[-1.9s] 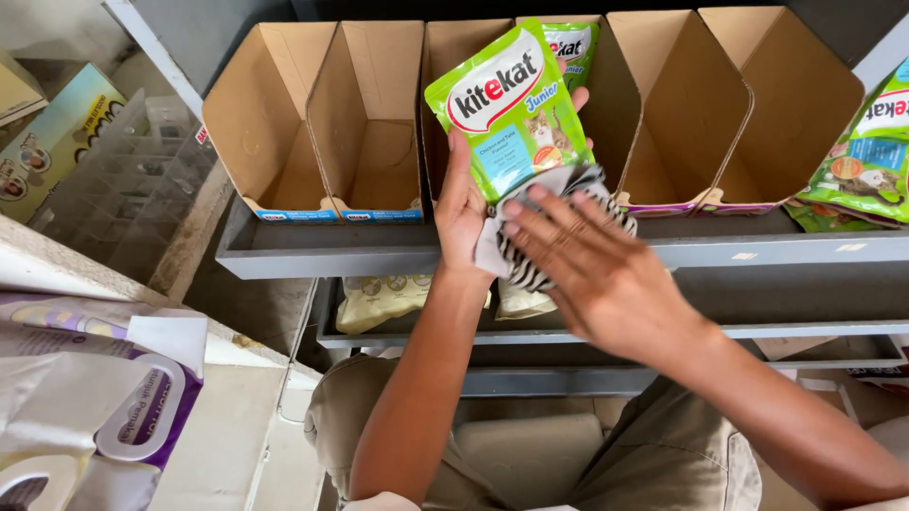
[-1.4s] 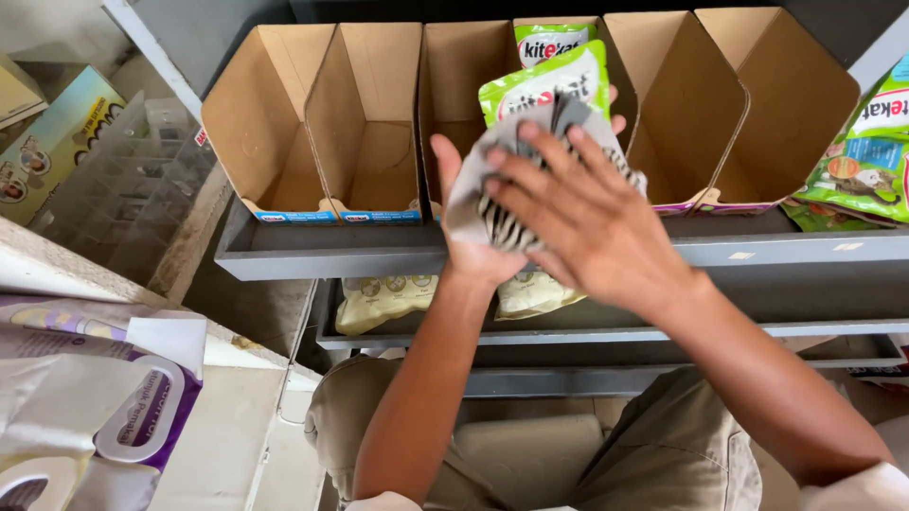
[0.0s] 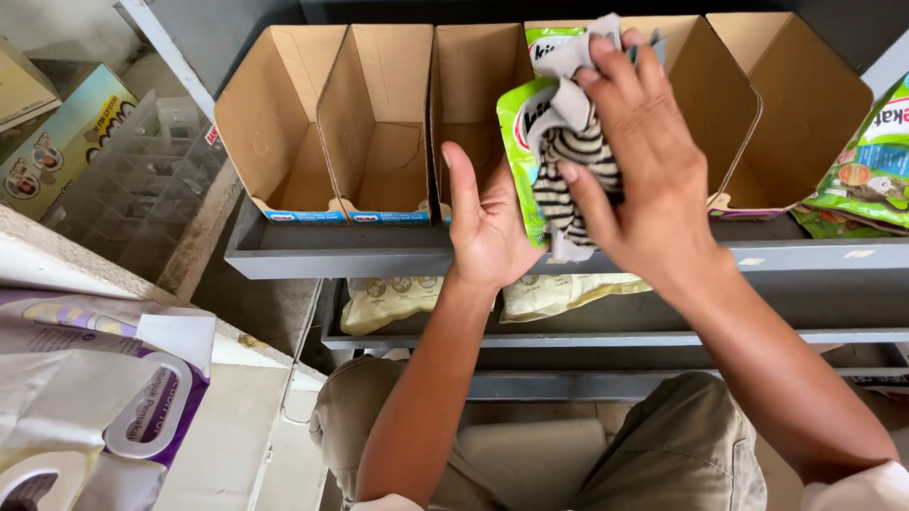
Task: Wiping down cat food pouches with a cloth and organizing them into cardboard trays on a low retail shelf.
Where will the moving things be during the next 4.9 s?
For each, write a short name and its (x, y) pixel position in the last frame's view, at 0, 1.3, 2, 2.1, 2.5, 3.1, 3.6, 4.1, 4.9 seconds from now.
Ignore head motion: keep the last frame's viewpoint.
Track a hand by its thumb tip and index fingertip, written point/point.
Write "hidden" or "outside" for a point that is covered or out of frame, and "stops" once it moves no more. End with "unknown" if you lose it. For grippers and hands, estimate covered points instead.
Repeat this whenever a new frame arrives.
green Kitekat cat food pouch: (531, 149) (508, 123) (503, 103) (535, 87) (538, 90) (544, 95) (548, 100) (511, 93) (538, 109)
black and white striped cloth: (579, 156) (808, 159) (546, 165) (525, 180) (540, 169) (544, 175) (538, 213) (556, 155) (534, 226)
left hand: (449, 153)/(562, 119) (494, 138)/(495, 62) (420, 158)/(531, 119) (426, 161)/(509, 127) (432, 167)/(520, 131) (426, 166)/(528, 128) (427, 159)/(533, 131) (441, 161)/(551, 139) (420, 160)/(527, 136)
right hand: (549, 173)/(577, 82) (866, 145)/(860, 113) (527, 189)/(553, 103) (510, 224)/(514, 150) (527, 185)/(542, 105) (532, 194)/(546, 114) (530, 230)/(541, 156) (546, 190)/(551, 99) (550, 238)/(542, 161)

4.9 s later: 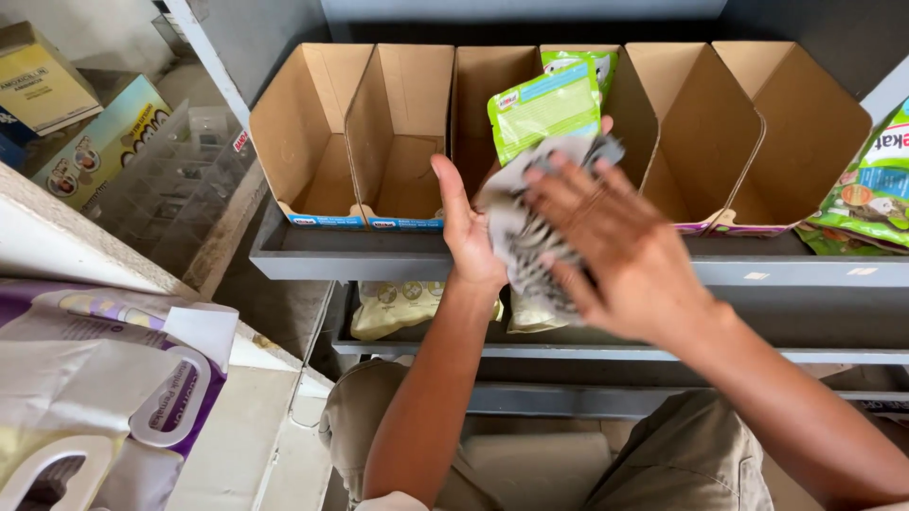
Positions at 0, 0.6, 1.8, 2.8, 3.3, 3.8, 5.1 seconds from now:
green Kitekat cat food pouch: (548, 125) (548, 126) (545, 124) (527, 125) (528, 131) (509, 134) (562, 130)
black and white striped cloth: (543, 234) (540, 234) (548, 235) (554, 230) (545, 244) (563, 222) (558, 220)
left hand: (434, 170)/(537, 150) (433, 163)/(558, 116) (438, 168)/(536, 156) (437, 152)/(539, 110) (466, 148)/(547, 91) (464, 147)/(517, 100) (461, 154)/(557, 118)
right hand: (557, 247)/(551, 173) (554, 261)/(539, 193) (557, 254)/(549, 178) (558, 254)/(552, 182) (549, 285)/(527, 219) (562, 262)/(558, 187) (570, 267)/(538, 205)

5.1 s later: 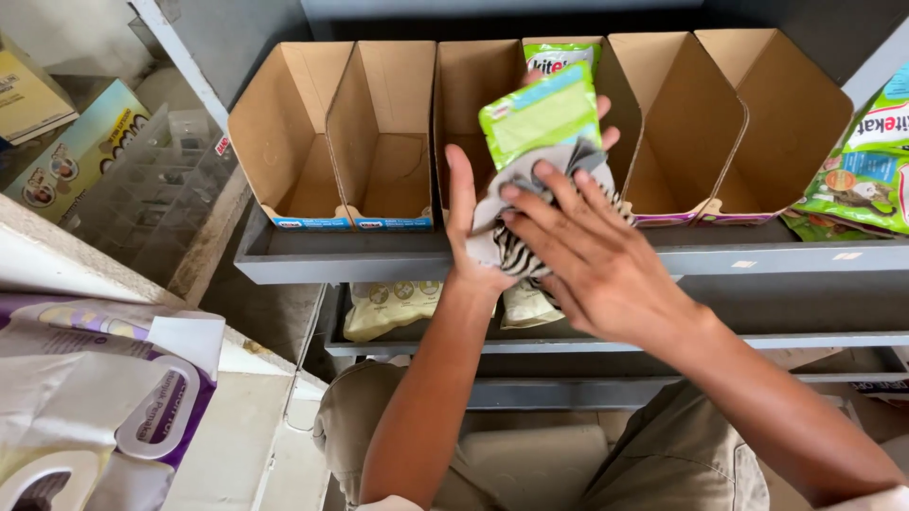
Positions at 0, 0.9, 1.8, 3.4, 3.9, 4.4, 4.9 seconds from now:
green Kitekat cat food pouch: (544, 125) (527, 104) (572, 208) hidden hidden (484, 105) (479, 101)
black and white striped cloth: (543, 216) (533, 209) (626, 242) (553, 233) (549, 234) stops
left hand: (443, 152)/(538, 113) (426, 159)/(527, 139) (562, 200)/(568, 125) unknown
right hand: (556, 262)/(521, 201) (538, 241)/(515, 168) (601, 260)/(608, 247) (512, 259)/(525, 204) stops

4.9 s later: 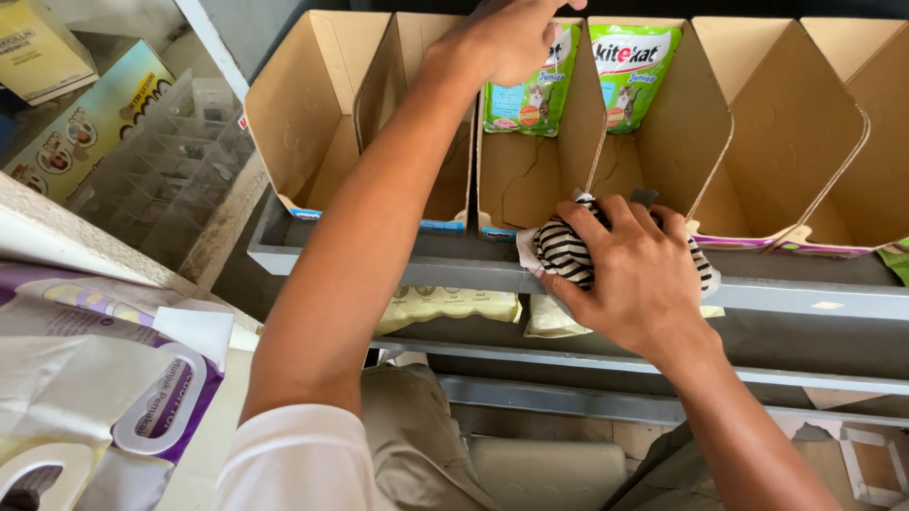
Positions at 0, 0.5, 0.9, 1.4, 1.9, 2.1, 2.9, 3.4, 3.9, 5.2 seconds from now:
black and white striped cloth: (589, 246) (588, 245) (587, 245) (589, 247) (610, 243) (761, 292) (661, 448) (647, 441) (645, 429) (672, 184)
green Kitekat cat food pouch: hidden hidden hidden hidden hidden hidden outside outside outside (601, 182)
left hand: (549, 25)/outside outside/(472, 29) outside/(476, 11) outside/(470, 21) outside outside/(552, 4) outside outside outside (496, 177)/(653, 145)
right hand: (544, 273)/(565, 206) (547, 276)/(566, 202) (549, 276)/(565, 206) (547, 278)/(560, 206) (573, 258)/(597, 196) (775, 321)/(766, 248) (698, 410)/(629, 401) (661, 403)/(620, 403) (697, 401)/(643, 391) (612, 246)/(668, 143)

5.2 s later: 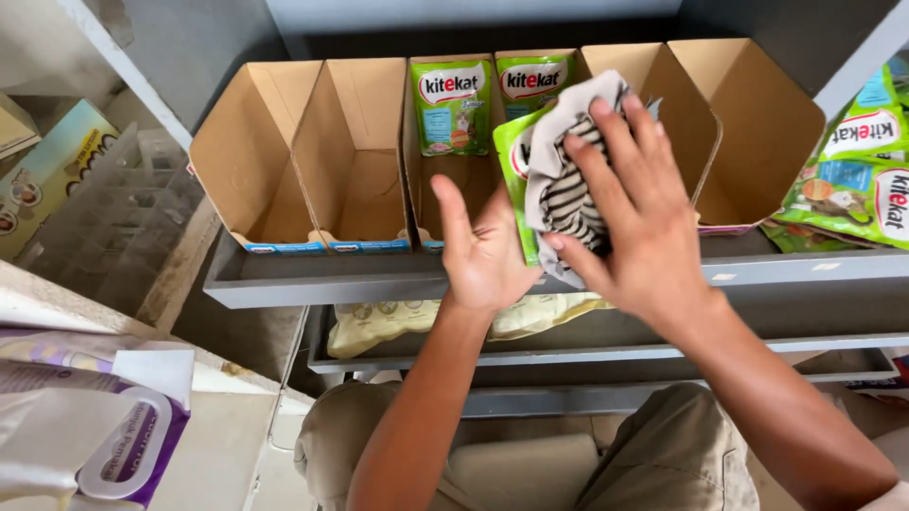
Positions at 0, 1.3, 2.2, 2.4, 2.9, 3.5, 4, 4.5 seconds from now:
black and white striped cloth: (579, 173) (519, 182) (532, 212) (526, 222) (543, 199) (537, 181) (549, 167) (544, 207)
green Kitekat cat food pouch: (523, 177) (547, 102) (533, 127) (534, 127) (518, 128) (522, 109) (494, 154) (507, 137)
left hand: (438, 183)/(562, 143) (413, 186)/(493, 146) (408, 179)/(514, 157) (413, 178)/(514, 158) (401, 177)/(512, 131) (426, 178)/(525, 156) (404, 171)/(517, 120) (392, 169)/(504, 123)
right hand: (541, 231)/(570, 140) (489, 230)/(478, 173) (520, 232)/(522, 162) (506, 260)/(509, 185) (531, 229)/(550, 142) (527, 225)/(527, 135) (534, 192)/(536, 118) (538, 219)/(546, 139)

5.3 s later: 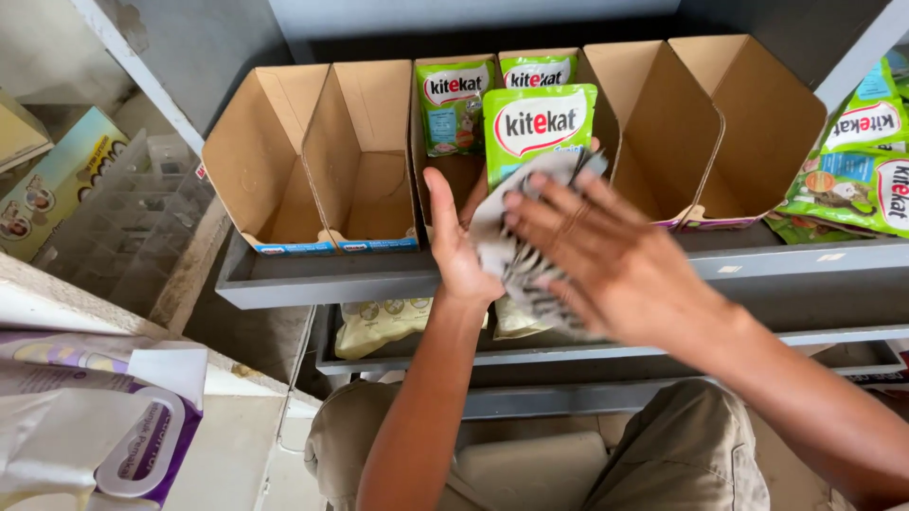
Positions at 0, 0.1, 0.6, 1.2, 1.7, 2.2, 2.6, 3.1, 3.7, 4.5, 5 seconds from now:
black and white striped cloth: (540, 244) (559, 194) (532, 222) (540, 232) (535, 243) (564, 217) (542, 249) (554, 203) (551, 241) (565, 236) (553, 250)
green Kitekat cat food pouch: (540, 142) (533, 131) (551, 133) (539, 134) (542, 141) (519, 141) (526, 136) (526, 128) (499, 144) (499, 151) (497, 143)
left hand: (428, 179)/(549, 136) (431, 179)/(533, 139) (430, 181)/(545, 163) (432, 177)/(528, 148) (444, 165)/(561, 131) (450, 171)/(514, 148) (437, 174)/(522, 152) (433, 176)/(533, 143) (467, 159)/(510, 95) (463, 162)/(509, 97) (448, 153)/(499, 84)
right hand: (540, 280)/(517, 214) (557, 229)/(544, 151) (539, 253)/(522, 196) (546, 242)/(540, 178) (533, 286)/(509, 223) (545, 270)/(539, 196) (553, 257)/(546, 180) (550, 229)/(553, 152) (545, 270)/(549, 195) (570, 265)/(560, 197) (559, 289)/(546, 216)

